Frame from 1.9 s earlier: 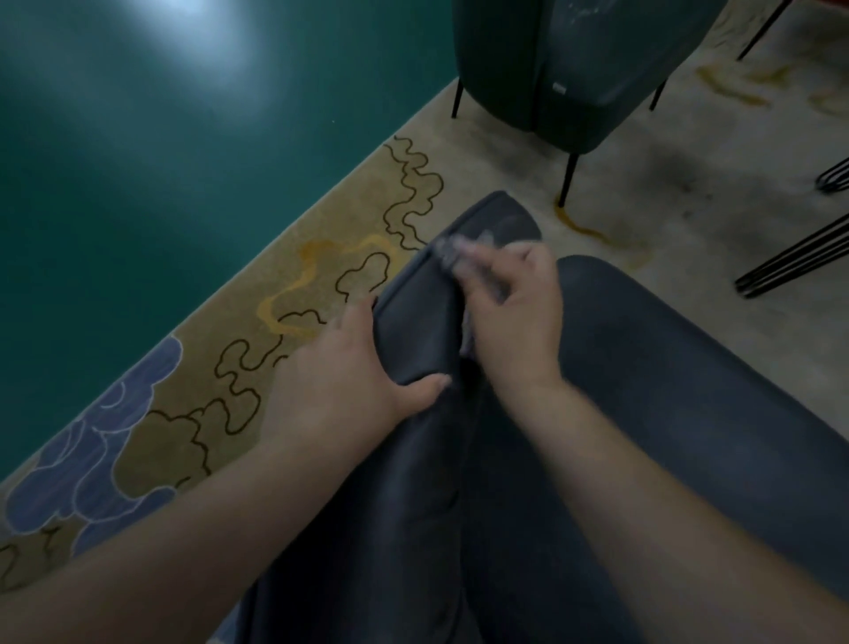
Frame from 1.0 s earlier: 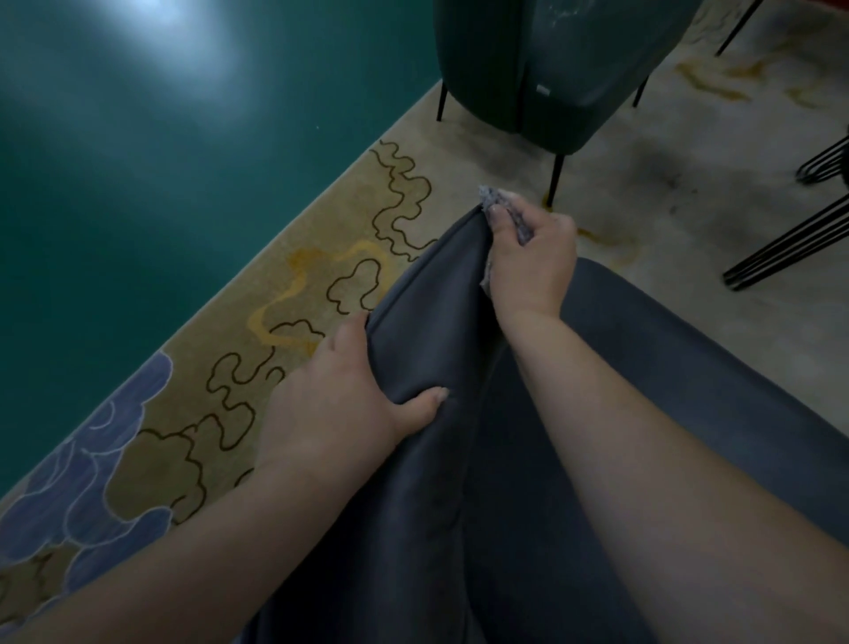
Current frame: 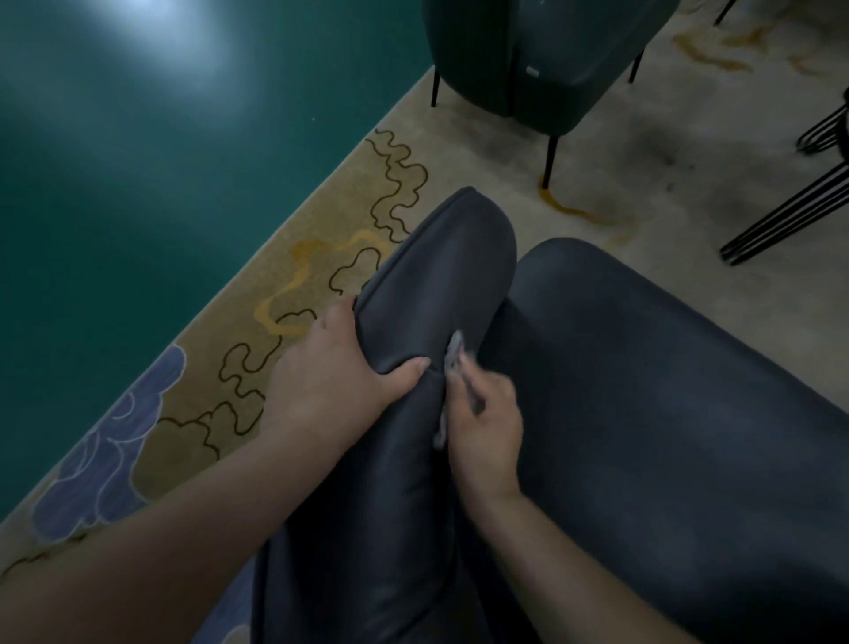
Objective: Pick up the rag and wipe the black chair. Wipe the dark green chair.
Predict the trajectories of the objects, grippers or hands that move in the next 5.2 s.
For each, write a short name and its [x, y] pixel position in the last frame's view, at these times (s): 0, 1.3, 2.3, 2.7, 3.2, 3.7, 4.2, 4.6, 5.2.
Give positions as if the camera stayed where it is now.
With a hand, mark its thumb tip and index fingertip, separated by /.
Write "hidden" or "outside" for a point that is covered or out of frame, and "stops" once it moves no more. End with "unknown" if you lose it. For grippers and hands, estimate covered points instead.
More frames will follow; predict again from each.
small gray rag: [452, 378] [256, 260] outside outside outside outside outside outside outside
left hand: [426, 357]/[357, 299] [56, 289]/[109, 203] outside outside outside outside outside outside outside
right hand: [450, 372]/[449, 350] [240, 237]/[264, 220] outside outside outside outside outside outside outside

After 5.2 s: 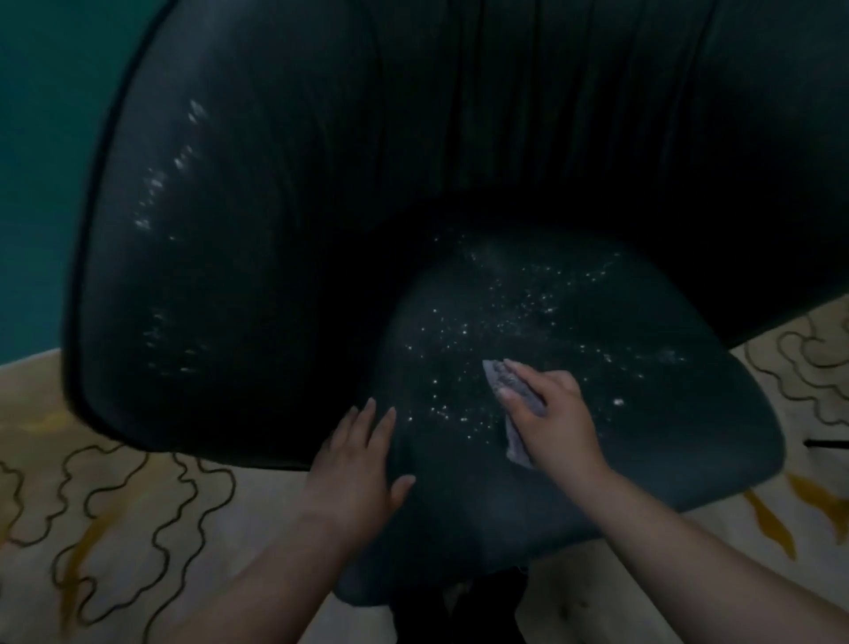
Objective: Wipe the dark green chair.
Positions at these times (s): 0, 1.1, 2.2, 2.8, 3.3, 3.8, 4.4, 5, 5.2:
small gray rag: [512, 401] [437, 379] [486, 371] [402, 342] [397, 308] [414, 268] [437, 243] [503, 235] [503, 238]
left hand: [415, 463]/[387, 394] [402, 446]/[372, 364] [406, 442]/[371, 363] [408, 411]/[356, 344] [427, 372]/[375, 314] [441, 334]/[381, 278] [447, 321]/[393, 267] [459, 304]/[422, 258] [471, 304]/[442, 258]
right hand: [504, 389]/[508, 361] [444, 398]/[429, 372] [487, 384]/[479, 362] [406, 361]/[396, 335] [391, 327]/[385, 304] [409, 281]/[404, 262] [440, 246]/[437, 237] [502, 233]/[509, 230] [502, 242]/[505, 233]

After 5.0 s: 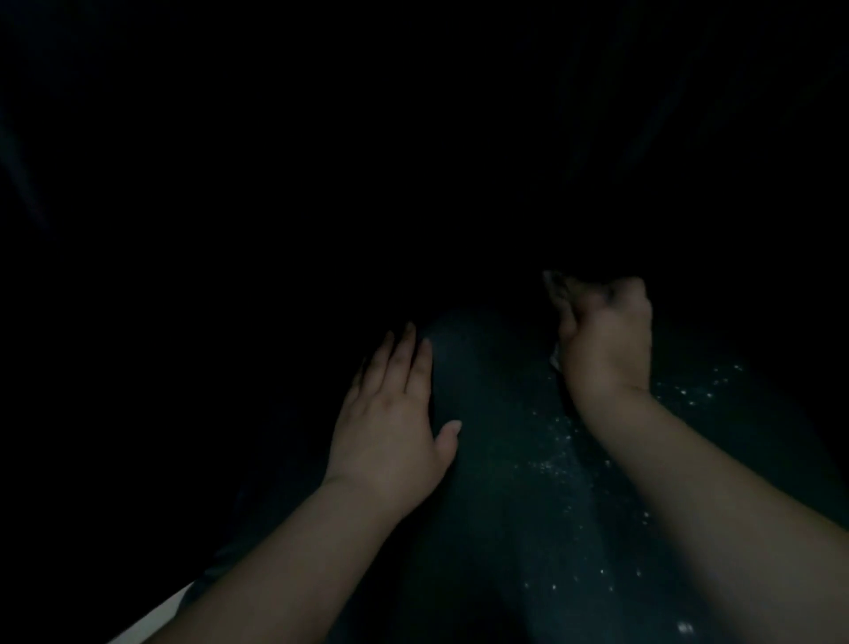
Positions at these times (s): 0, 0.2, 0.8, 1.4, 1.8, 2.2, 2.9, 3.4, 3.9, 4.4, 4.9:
small gray rag: [560, 303] [558, 307] [706, 324] [712, 348] [665, 314] [601, 353] [536, 340] [571, 443] [598, 461] [702, 576] [709, 564]
left hand: [462, 408]/[422, 322] [481, 413]/[453, 329] [545, 432]/[527, 350] [525, 419]/[513, 347] [504, 427]/[495, 353] [492, 440]/[482, 366] [493, 475]/[484, 401] [491, 502]/[488, 422] [483, 546]/[485, 460] [548, 534]/[562, 457] [629, 507]/[645, 443]
right hand: [559, 299]/[570, 297] [555, 314]/[563, 300] [711, 333]/[718, 302] [719, 367]/[719, 333] [684, 329]/[684, 286] [616, 369]/[605, 322] [545, 364]/[541, 313] [569, 464]/[562, 421] [599, 481]/[603, 449] [703, 584]/[727, 541] [701, 589]/[720, 551]

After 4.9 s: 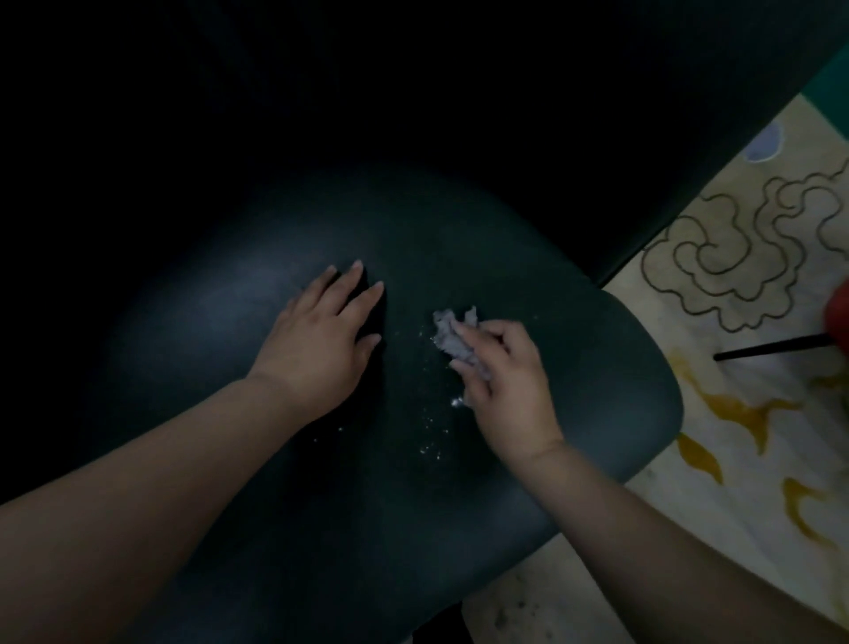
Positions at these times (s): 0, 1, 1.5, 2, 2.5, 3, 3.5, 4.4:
small gray rag: [459, 343] [418, 366] [402, 383] [407, 297] [361, 333] [395, 303] [386, 322] [320, 476]
left hand: [376, 331]/[374, 275] [294, 364]/[291, 308] [246, 416]/[241, 356] [238, 431]/[230, 366] [221, 435]/[215, 369] [218, 458]/[202, 387] [220, 457]/[205, 385] [208, 453]/[206, 388]
right hand: [463, 365]/[460, 327] [436, 389]/[424, 351] [398, 401]/[408, 368] [403, 301]/[415, 267] [348, 329]/[369, 332] [392, 304]/[400, 279] [381, 329]/[393, 303] [318, 486]/[321, 466]

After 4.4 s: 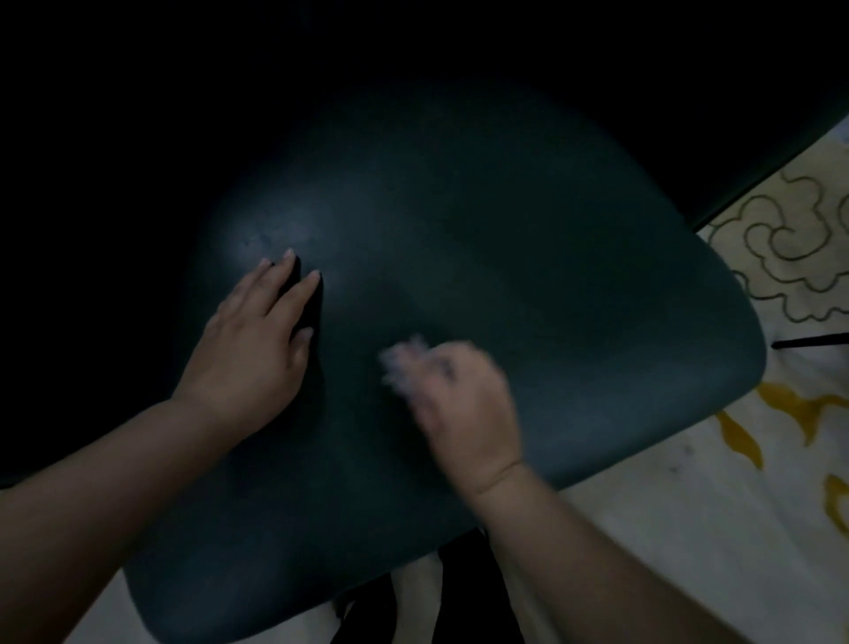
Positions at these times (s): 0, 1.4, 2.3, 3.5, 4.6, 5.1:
small gray rag: [409, 367] hidden hidden outside hidden outside

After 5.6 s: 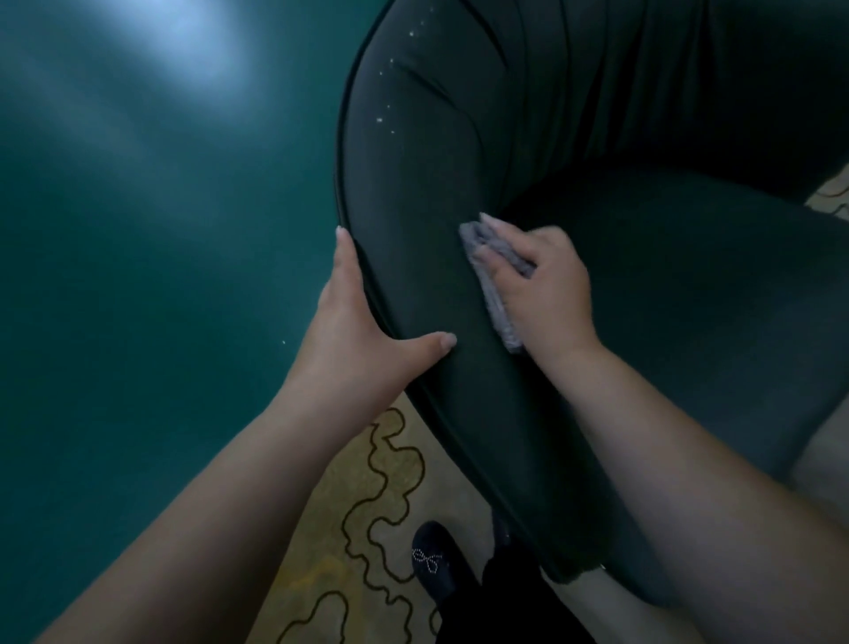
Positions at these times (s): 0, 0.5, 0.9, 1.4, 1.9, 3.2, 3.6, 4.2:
small gray rag: [492, 272] [488, 260] [482, 227] [498, 208] [451, 137] [431, 87] [443, 83] [485, 44]
left hand: [456, 338]/[342, 214] [450, 294]/[338, 191] [445, 254]/[336, 150] [426, 208]/[330, 101] [392, 182]/[343, 63] [387, 130]/[364, 19] [391, 120]/[365, 17] [416, 84]/outside
right hand: [475, 247]/[481, 213] [477, 230]/[484, 204] [473, 207]/[478, 171] [492, 180]/[498, 152] [442, 106]/[462, 69] [427, 59]/[448, 16] [438, 50]/[459, 12] outside

